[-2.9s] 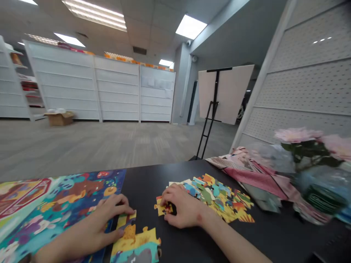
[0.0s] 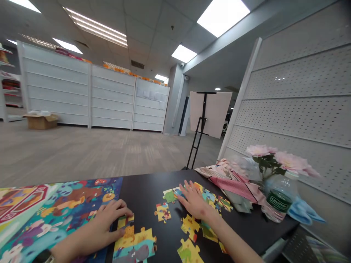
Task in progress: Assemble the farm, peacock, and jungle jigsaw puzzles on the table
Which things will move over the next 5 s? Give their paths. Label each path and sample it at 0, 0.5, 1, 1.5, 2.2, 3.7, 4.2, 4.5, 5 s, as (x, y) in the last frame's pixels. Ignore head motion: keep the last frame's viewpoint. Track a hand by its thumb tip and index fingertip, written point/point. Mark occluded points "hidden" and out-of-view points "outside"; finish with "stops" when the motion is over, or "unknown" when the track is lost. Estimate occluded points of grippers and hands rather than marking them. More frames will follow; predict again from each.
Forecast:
yellow puzzle piece with red and blue marks: (163, 212) (163, 212) (163, 212) (163, 212) hidden (154, 215) (153, 217) (153, 217) hidden
orange and yellow puzzle piece: hidden hidden (178, 195) (154, 204) (142, 217) (144, 217) (144, 217) hidden hidden
partly assembled jungle puzzle: (134, 244) (134, 244) (134, 244) (134, 244) (134, 244) (136, 238) (137, 244) (135, 250) (131, 251)
yellow and lime puzzle piece: hidden hidden hidden hidden hidden (187, 247) outside (175, 251) (146, 229)
left hand: (121, 232)/(132, 221) (120, 234)/(132, 222) (120, 234)/(133, 221) (121, 236)/(132, 221) (124, 234)/(134, 225) outside/(148, 220) (142, 249)/(148, 223) (140, 251)/(149, 227) (135, 247)/(130, 238)
right hand: (178, 201)/(180, 189) (188, 207)/(187, 199) (174, 190)/(177, 191) (152, 194)/(151, 196) (140, 219)/(136, 214) (155, 227)/(149, 216) outside/(182, 246) unknown

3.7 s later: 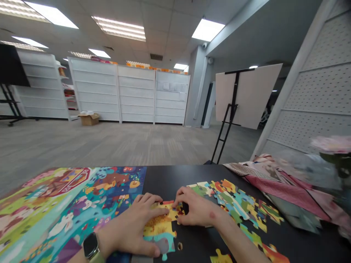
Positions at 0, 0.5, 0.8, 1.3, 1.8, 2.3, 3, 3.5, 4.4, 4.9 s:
partly assembled jungle puzzle: (160, 231) (161, 237) (159, 244) (156, 241) stops
yellow and lime puzzle piece: (220, 258) outside (205, 258) (170, 225) (166, 220) (164, 215) (166, 201) (166, 202) (162, 207) (157, 201)
left hand: (161, 260)/(172, 215) (166, 244)/(173, 217) (165, 246)/(174, 222) (160, 239)/(154, 229) (172, 240)/(159, 220) (168, 234)/(157, 220) (159, 208)/(151, 228) outside (165, 219)/(163, 200) (152, 194)/(156, 189)
right hand: (179, 222)/(173, 210) outside/(212, 252) unknown

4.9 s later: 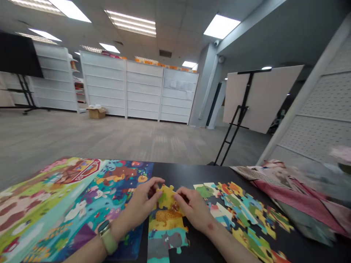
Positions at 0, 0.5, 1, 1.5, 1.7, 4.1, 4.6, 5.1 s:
green and cream puzzle piece: (203, 191) (201, 191) (199, 186) (195, 184) (195, 185) (198, 191) stops
yellow and lime puzzle piece: (166, 197) (156, 198) (151, 183) (153, 180) (154, 184) outside outside outside
green leafy puzzle piece: hidden hidden hidden hidden hidden (261, 247) outside outside
left hand: (161, 190)/(164, 185) (154, 185)/(153, 190) (147, 177)/(150, 173) (151, 178)/(152, 173) (151, 177)/(154, 174) unknown
right hand: (176, 194)/(177, 202) (205, 187)/(200, 181) (200, 186)/(199, 180) (196, 182)/(194, 178) (198, 183)/(195, 179) (262, 258)/(258, 240) outside outside

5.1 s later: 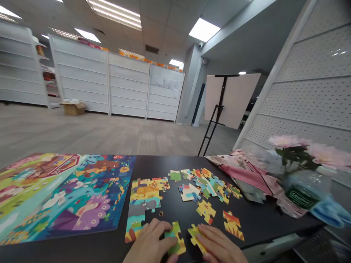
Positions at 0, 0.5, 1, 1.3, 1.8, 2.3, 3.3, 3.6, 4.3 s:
yellow and lime puzzle piece: (197, 236) (186, 231) (188, 220) stops
green leafy puzzle piece: (174, 239) (173, 240) (174, 222) stops
orange puzzle piece with yellow fronds: (233, 225) (233, 225) (233, 225) (232, 224) (229, 217) stops
left hand: (169, 252)/(175, 247) (169, 249)/(177, 244) outside/(178, 226) outside/(179, 228) outside/(177, 230) outside/(179, 231) (147, 177)/(151, 178) (149, 195)/(155, 180) (153, 217)/(162, 195)
right hand: (203, 256)/(191, 237) (191, 250)/(183, 235) (197, 237)/(192, 218) (245, 230)/(237, 220) (237, 220)/(237, 211) (199, 202)/(197, 190) (233, 196)/(235, 191) unknown

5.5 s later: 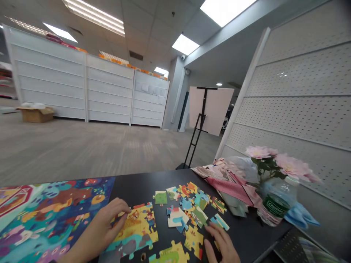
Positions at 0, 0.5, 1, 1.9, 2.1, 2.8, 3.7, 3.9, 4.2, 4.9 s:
blue and cream puzzle piece: (177, 218) (177, 218) (177, 218) (178, 220) (178, 223) (162, 211) (161, 209) (159, 209) (158, 193) (168, 194)
left hand: (126, 213)/(129, 218) (126, 214)/(130, 219) (126, 218)/(130, 224) (126, 220)/(129, 227) (126, 226)/(134, 222) outside/(136, 232) (136, 259)/(145, 227) (136, 259)/(147, 227) (136, 256)/(144, 228) (135, 253)/(143, 226)
right hand: (205, 237)/(203, 227) (206, 211)/(206, 200) outside/(162, 226) (182, 240)/(180, 223) (181, 235)/(178, 223) (160, 219)/(157, 206) (159, 216)/(157, 207) (157, 216)/(154, 207) (156, 199)/(155, 192) (168, 198)/(166, 192)

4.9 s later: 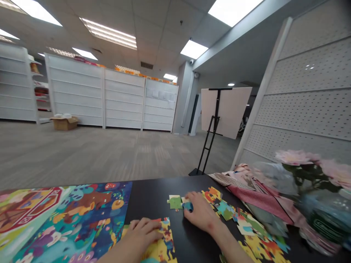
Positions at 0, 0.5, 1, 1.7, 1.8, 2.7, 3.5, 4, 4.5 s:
yellow puzzle piece with red arch: hidden hidden hidden (211, 194) (211, 194) (193, 241) (196, 247) (192, 248) (196, 246)
yellow patterned puzzle piece: hidden hidden hidden hidden hidden hidden (237, 226) (203, 238) (203, 242)
left hand: outside/(163, 239) outside/(165, 239) outside/(166, 239) (152, 259)/(163, 240) (152, 259)/(163, 241) (152, 258)/(164, 241) (195, 262)/(202, 257) (196, 261)/(195, 247) (197, 260)/(205, 249)
right hand: (188, 209)/(185, 202) (180, 212)/(175, 199) (197, 194)/(192, 190) (209, 195)/(211, 192) (210, 189)/(212, 188) (219, 230)/(217, 228) (248, 229)/(232, 214) (216, 254)/(204, 243) (215, 261)/(201, 252)

